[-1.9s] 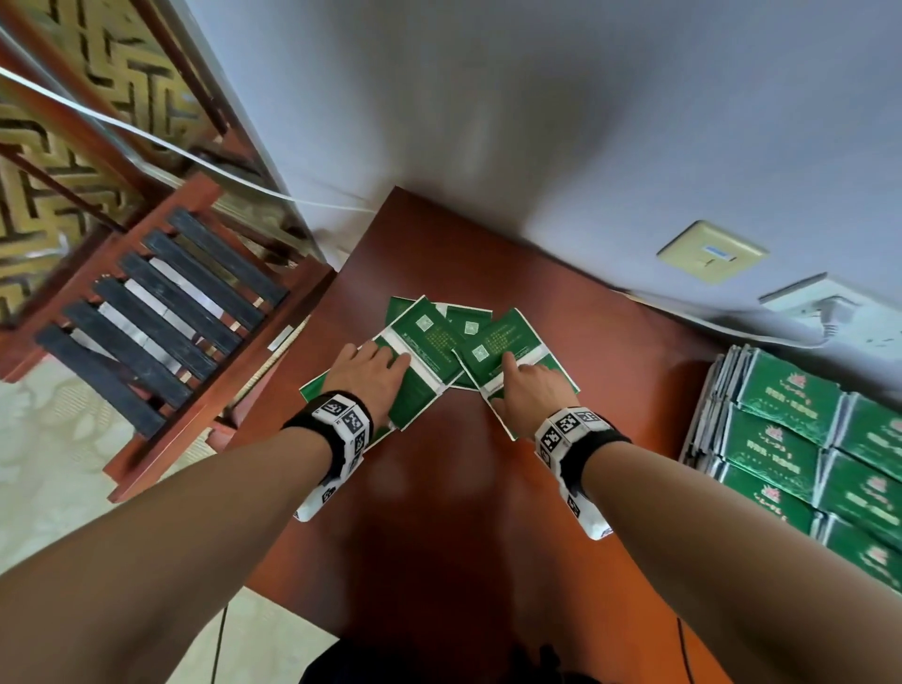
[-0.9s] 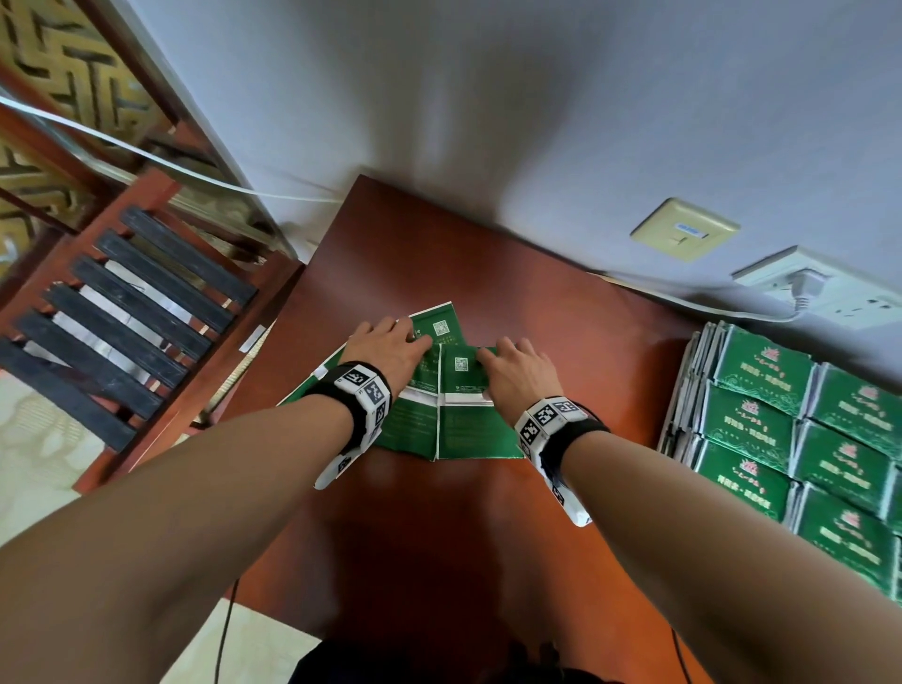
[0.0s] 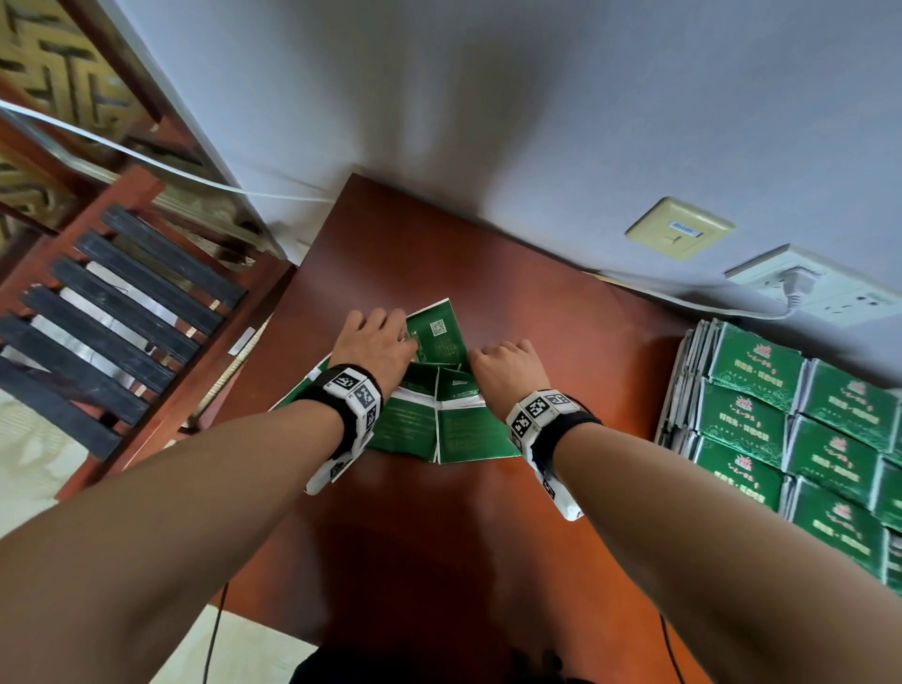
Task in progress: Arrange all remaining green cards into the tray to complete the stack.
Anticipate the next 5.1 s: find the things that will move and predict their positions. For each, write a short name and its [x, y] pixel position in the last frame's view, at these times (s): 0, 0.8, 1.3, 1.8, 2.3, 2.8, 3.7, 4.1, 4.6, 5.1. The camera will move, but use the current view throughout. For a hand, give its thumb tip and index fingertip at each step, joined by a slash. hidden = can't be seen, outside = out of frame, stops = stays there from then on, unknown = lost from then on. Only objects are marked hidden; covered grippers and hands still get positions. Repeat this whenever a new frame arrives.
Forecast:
green card with white stripe: [479, 406] [488, 422] [489, 421] [490, 423] [515, 413] [809, 447] outside [898, 569] [899, 564] outside
green card with white stripe: [403, 405] [410, 414] [402, 412] [403, 412] [437, 396] [733, 404] outside outside outside outside
left hand: [399, 362]/[404, 349] [406, 444]/[416, 390] [418, 412]/[424, 388] [414, 423]/[422, 392] [440, 394]/[445, 383] [765, 439]/[765, 403] outside outside outside outside
right hand: [487, 364]/[481, 371] [491, 442]/[491, 435] [490, 458]/[498, 458] [471, 421]/[472, 412] [496, 406]/[491, 406] [846, 465]/[826, 441] outside [899, 627]/outside [901, 618]/[901, 584] outside

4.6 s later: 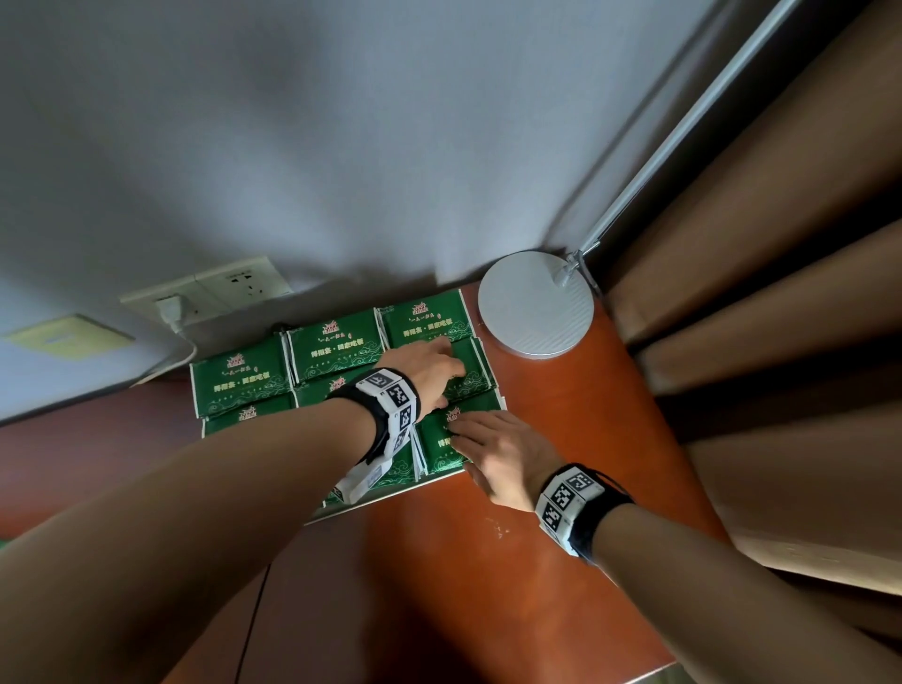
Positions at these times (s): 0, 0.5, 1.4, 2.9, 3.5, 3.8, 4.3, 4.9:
green card with white stripe: hidden hidden outside [147, 593] [172, 585] [179, 582] [146, 595] [165, 585]
green card with white stripe: outside outside outside outside outside outside outside [5, 666]
left hand: [444, 404]/[462, 369] [388, 378]/[395, 353] outside outside outside/[7, 634] outside outside outside/[26, 627]
right hand: [474, 479]/[454, 453] [449, 453]/[438, 438] [4, 626]/[0, 607] [81, 603]/[84, 613] [99, 577]/[72, 561] [97, 569]/[95, 564] [87, 588]/[76, 583] [125, 646]/[117, 613]

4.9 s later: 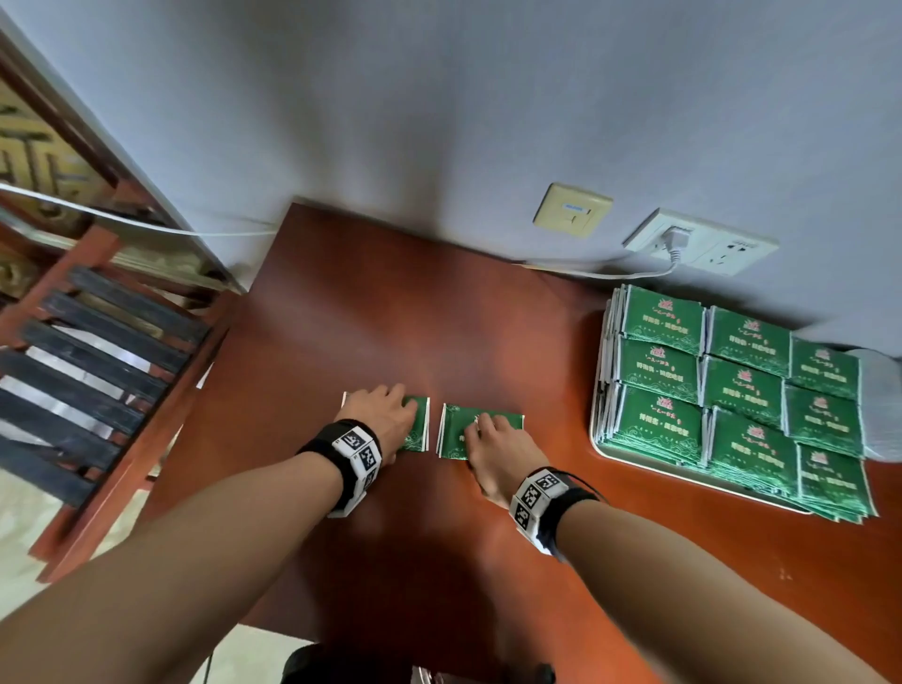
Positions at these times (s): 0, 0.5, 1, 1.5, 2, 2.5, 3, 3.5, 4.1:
green card with white stripe: [481, 434] [481, 436] [479, 430] [474, 427] [697, 368] outside [853, 478] [845, 479] [888, 490]
green card with white stripe: [386, 422] [386, 422] [386, 419] [395, 419] [678, 305] outside outside [878, 424] outside
left hand: [394, 453]/[406, 402] [390, 419]/[402, 408] [397, 427]/[407, 403] [378, 417]/[401, 402] [657, 304]/[668, 289] outside [877, 413]/[886, 409] [876, 452]/[852, 425] [900, 402]/[877, 390]
right hand: [486, 467]/[481, 438] [482, 442]/[475, 433] [465, 441]/[468, 446] [482, 426]/[473, 425] [702, 412]/[698, 388] outside [839, 514]/[835, 490] [836, 518]/[827, 500] [880, 480]/[885, 459]

